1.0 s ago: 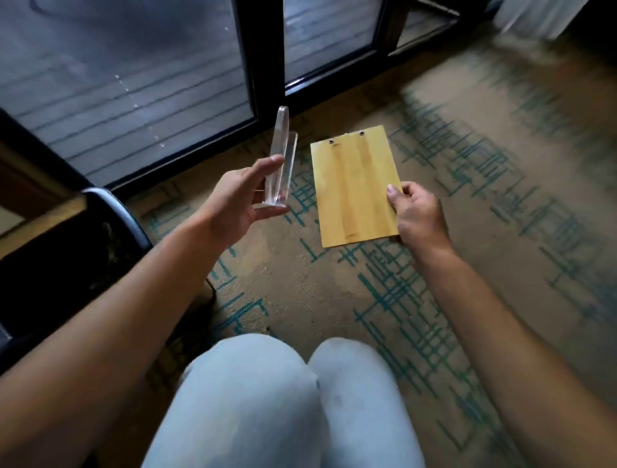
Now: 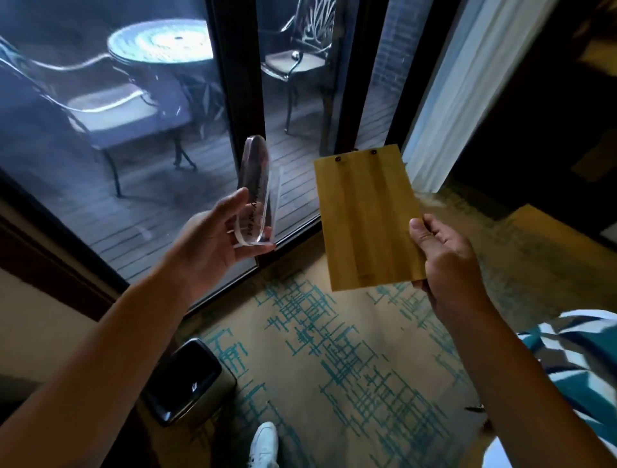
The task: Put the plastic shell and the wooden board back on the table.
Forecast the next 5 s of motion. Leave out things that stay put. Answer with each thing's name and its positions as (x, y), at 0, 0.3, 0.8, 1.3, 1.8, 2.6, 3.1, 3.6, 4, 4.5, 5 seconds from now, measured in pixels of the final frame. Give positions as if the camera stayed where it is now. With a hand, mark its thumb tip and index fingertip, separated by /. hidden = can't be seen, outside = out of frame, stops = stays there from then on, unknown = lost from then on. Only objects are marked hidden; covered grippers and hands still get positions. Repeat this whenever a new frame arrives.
clear plastic sign stand: (255, 193) (283, 164) (215, 89) outside outside outside hidden hidden hidden hidden hidden
wooden clipboard: (369, 218) (458, 195) outside (517, 24) outside (44, 114) outside hidden hidden hidden hidden
left hand: (253, 198)/(267, 210) (275, 156)/(294, 185) unknown
right hand: (414, 218)/(410, 221) (524, 192)/(510, 183) outside outside (323, 12)/(317, 9) (111, 95)/(88, 92) outside unknown

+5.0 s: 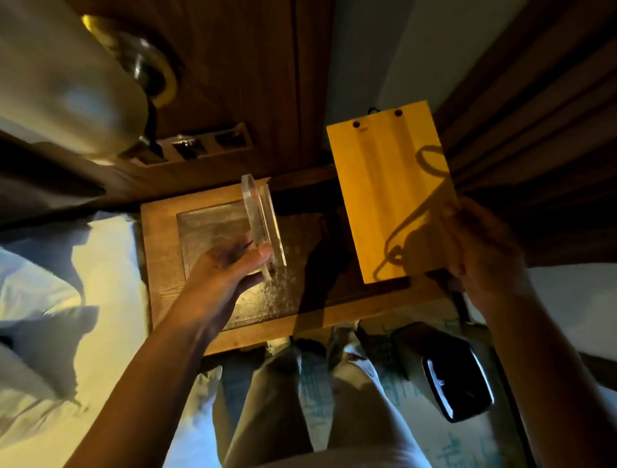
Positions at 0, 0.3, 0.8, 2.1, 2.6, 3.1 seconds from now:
clear plastic sign stand: (261, 225) (277, 220) (265, 225) (269, 228) (264, 232) (262, 233)
wooden clipboard: (394, 192) (371, 190) (334, 207) (320, 223) (313, 223) (309, 225)
left hand: (273, 249)/(268, 237) (284, 233)/(273, 233) (279, 238)/(268, 238) (274, 239)/(261, 252) (262, 248)/(263, 263) (260, 247)/(264, 263)
right hand: (449, 205)/(441, 198) (413, 202)/(409, 211) (355, 221)/(354, 215) (340, 236)/(346, 222) (336, 235)/(339, 237) (337, 233)/(338, 229)

